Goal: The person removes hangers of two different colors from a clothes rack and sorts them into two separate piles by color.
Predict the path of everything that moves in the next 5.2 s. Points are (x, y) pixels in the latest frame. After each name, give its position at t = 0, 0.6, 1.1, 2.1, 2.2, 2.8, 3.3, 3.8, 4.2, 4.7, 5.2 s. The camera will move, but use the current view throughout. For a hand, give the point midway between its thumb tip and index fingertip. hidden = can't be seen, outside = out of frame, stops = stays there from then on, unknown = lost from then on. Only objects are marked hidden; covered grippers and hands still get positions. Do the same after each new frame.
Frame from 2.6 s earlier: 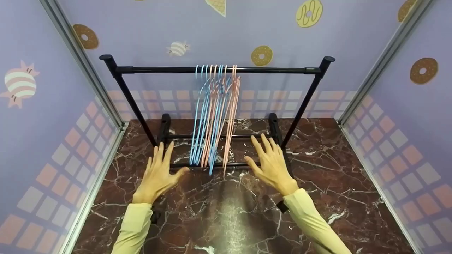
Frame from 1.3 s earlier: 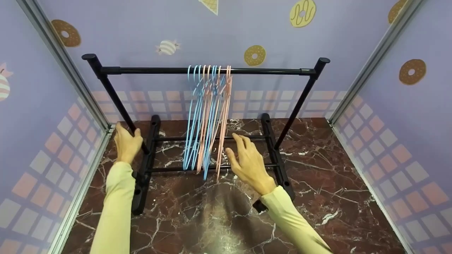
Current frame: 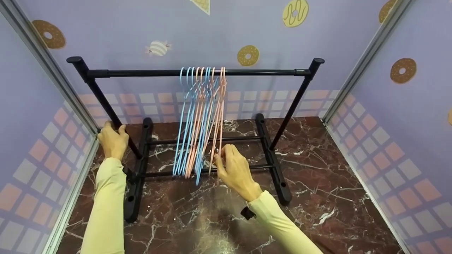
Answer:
pink hanger: (220, 118) (229, 117) (244, 114) (255, 129) (255, 131) (265, 139) (272, 144) (278, 148) (291, 147) (307, 150) (328, 156)
right hand: (217, 153) (229, 151) (245, 145) (268, 168) (272, 169) (291, 171) (296, 176) (300, 182) (304, 188) (307, 192) (311, 195)

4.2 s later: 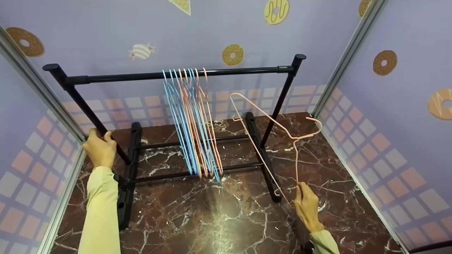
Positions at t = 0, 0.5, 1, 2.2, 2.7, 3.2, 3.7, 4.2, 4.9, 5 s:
pink hanger: (279, 144) (295, 145) (315, 151) (294, 158) (292, 161) stops
right hand: (294, 183) (298, 187) (302, 190) (302, 189) (301, 191) (298, 181) (267, 150) (235, 130) (216, 126) (216, 127)

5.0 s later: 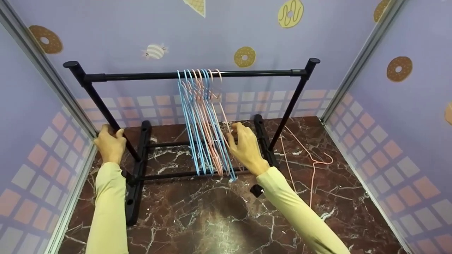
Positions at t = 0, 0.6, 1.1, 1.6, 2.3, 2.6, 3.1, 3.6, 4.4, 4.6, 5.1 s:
pink hanger: (225, 122) (230, 115) (250, 116) (262, 135) (276, 155) (284, 158) (306, 163) (317, 163) (303, 166) stops
right hand: (227, 128) (235, 130) (257, 140) (273, 159) (287, 176) (294, 181) (309, 186) (313, 186) (309, 184) stops

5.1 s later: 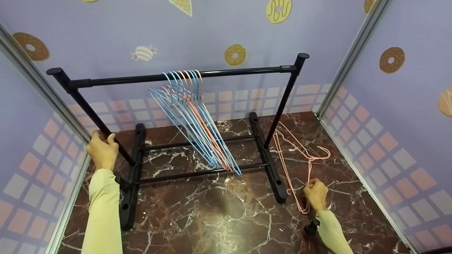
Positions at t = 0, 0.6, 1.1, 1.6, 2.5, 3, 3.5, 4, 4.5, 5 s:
pink hanger: (206, 124) (206, 124) (206, 124) (206, 124) (206, 124) (208, 124) (216, 121) (224, 115) (230, 119) (236, 128)
right hand: (305, 181) (305, 177) (283, 162) (255, 148) (221, 133) (217, 137) (222, 137) (232, 136) (242, 145) (250, 156)

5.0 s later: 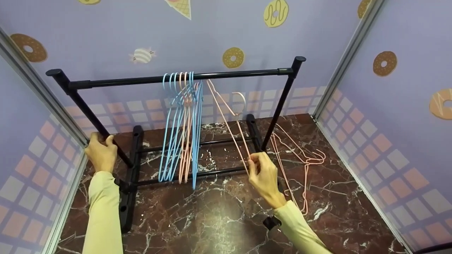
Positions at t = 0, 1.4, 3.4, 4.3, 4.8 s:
pink hanger: (234, 129) (267, 157) hidden (290, 167) (290, 167)
right hand: (248, 157) (284, 182) unknown

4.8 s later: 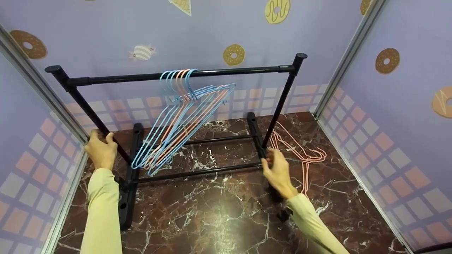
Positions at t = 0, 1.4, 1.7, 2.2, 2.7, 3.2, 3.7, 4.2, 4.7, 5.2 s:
blue hanger: (189, 125) (189, 125) (188, 123) (188, 122) (196, 122) (220, 120) (240, 132) (232, 151) (219, 180) (212, 205)
right hand: (262, 153) (169, 132) (170, 137) (176, 138) (181, 137) (209, 143) (241, 154) (257, 165) (254, 176) (249, 193)

